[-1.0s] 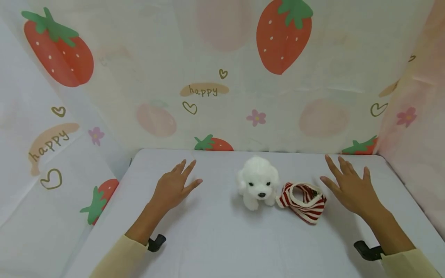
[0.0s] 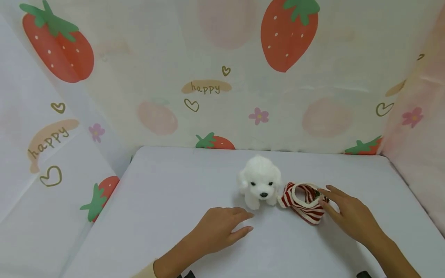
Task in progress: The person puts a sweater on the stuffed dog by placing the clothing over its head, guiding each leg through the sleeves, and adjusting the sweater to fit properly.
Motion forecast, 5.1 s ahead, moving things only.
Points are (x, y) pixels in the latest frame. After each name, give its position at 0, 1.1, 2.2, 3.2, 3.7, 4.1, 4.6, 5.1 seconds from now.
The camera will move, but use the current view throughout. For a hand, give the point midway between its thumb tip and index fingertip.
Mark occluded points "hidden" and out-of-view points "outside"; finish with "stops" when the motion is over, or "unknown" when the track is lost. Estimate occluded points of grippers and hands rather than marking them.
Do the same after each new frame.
red and white striped sweater: (303, 202) (306, 204) (308, 203) (300, 178) (275, 170) (264, 168) (261, 166) (265, 162)
left hand: (248, 217) (285, 206) (285, 200) (277, 186) (254, 177) (248, 175) (247, 166) (248, 163)
right hand: (309, 192) (311, 199) (316, 195) (316, 176) (289, 168) (278, 161) (267, 154) (262, 175)

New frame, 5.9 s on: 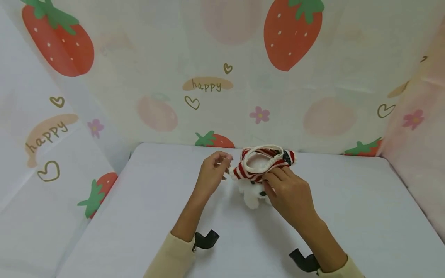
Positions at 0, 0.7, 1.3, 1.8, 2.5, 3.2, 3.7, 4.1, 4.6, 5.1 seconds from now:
white stuffed dog: (257, 185) (257, 185) (257, 185) (257, 185) (257, 185) (257, 185) (257, 185) (264, 186) (261, 177) (261, 180)
red and white striped sweater: (263, 164) (261, 163) (259, 169) (259, 172) (261, 173) (260, 175) (261, 175) (261, 174) (258, 179) (260, 185)
left hand: (230, 156) (239, 164) (233, 164) (236, 166) (238, 167) (234, 168) (240, 174) (245, 180) (240, 176) (240, 174)
right hand: (259, 178) (258, 176) (262, 185) (277, 166) (276, 165) (274, 179) (276, 185) (268, 192) (262, 203) (267, 199)

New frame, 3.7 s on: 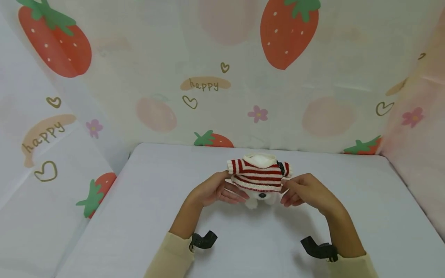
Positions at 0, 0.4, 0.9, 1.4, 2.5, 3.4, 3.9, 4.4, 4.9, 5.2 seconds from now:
white stuffed dog: (259, 185) (260, 185) (258, 176) (259, 179) (258, 178) (258, 176) (259, 178) stops
red and white striped sweater: (259, 175) (259, 173) (256, 178) (258, 184) (258, 185) (259, 190) (259, 196) stops
left hand: (238, 174) (243, 180) (239, 175) (239, 173) (228, 159) (250, 164) (251, 171) (248, 170) (244, 171) (244, 172)
right hand: (274, 185) (266, 192) (260, 202) (265, 199) (280, 183) (260, 166) (259, 175) (259, 172) (264, 173) (267, 174)

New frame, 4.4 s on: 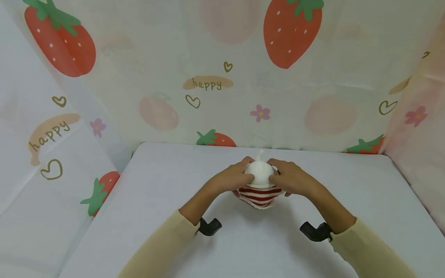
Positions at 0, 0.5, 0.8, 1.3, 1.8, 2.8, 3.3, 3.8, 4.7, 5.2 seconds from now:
left hand: (250, 169) (247, 170) (247, 170) (244, 170) (240, 169) (239, 171) (243, 190) (254, 195) (243, 192) (235, 178)
right hand: (262, 171) (267, 172) (269, 173) (269, 173) (270, 172) (267, 172) (257, 158) (251, 165) (270, 153) (268, 170)

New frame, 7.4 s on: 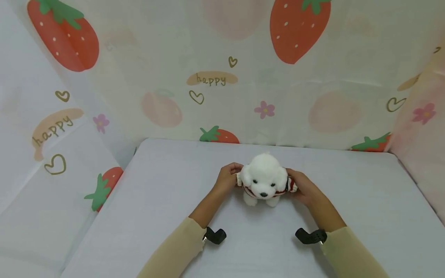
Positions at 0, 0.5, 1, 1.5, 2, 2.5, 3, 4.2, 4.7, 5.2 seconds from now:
white stuffed dog: (264, 181) (262, 181) (263, 181) (263, 181) (264, 184) (265, 184) (266, 194) stops
red and white striped sweater: (266, 195) (265, 196) (264, 196) (264, 196) (263, 197) (265, 176) (266, 181) (259, 180) (256, 181) (253, 180)
left hand: (240, 170) (241, 175) (236, 175) (243, 177) (246, 180) (244, 182) (245, 190) (248, 189) (242, 186) (242, 182)
right hand: (273, 169) (278, 174) (273, 178) (271, 175) (273, 179) (274, 189) (277, 198) (256, 187) (251, 189) (252, 184)

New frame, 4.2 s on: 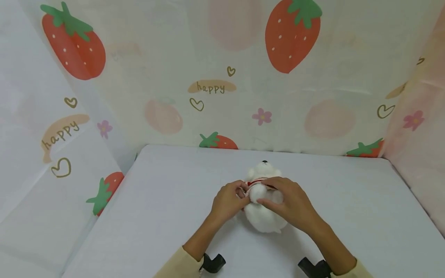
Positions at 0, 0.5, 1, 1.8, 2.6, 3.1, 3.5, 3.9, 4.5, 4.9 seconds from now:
red and white striped sweater: (257, 183) (254, 184) (251, 184) (263, 182) (261, 183) (261, 185) (260, 185) (262, 188) (265, 188) (266, 189)
left hand: (246, 192) (240, 189) (240, 185) (252, 186) (253, 186) (255, 192) (249, 186) (252, 192) (252, 191) (255, 195)
right hand: (254, 189) (249, 191) (250, 187) (259, 185) (259, 186) (265, 186) (257, 187) (258, 188) (258, 189) (261, 186)

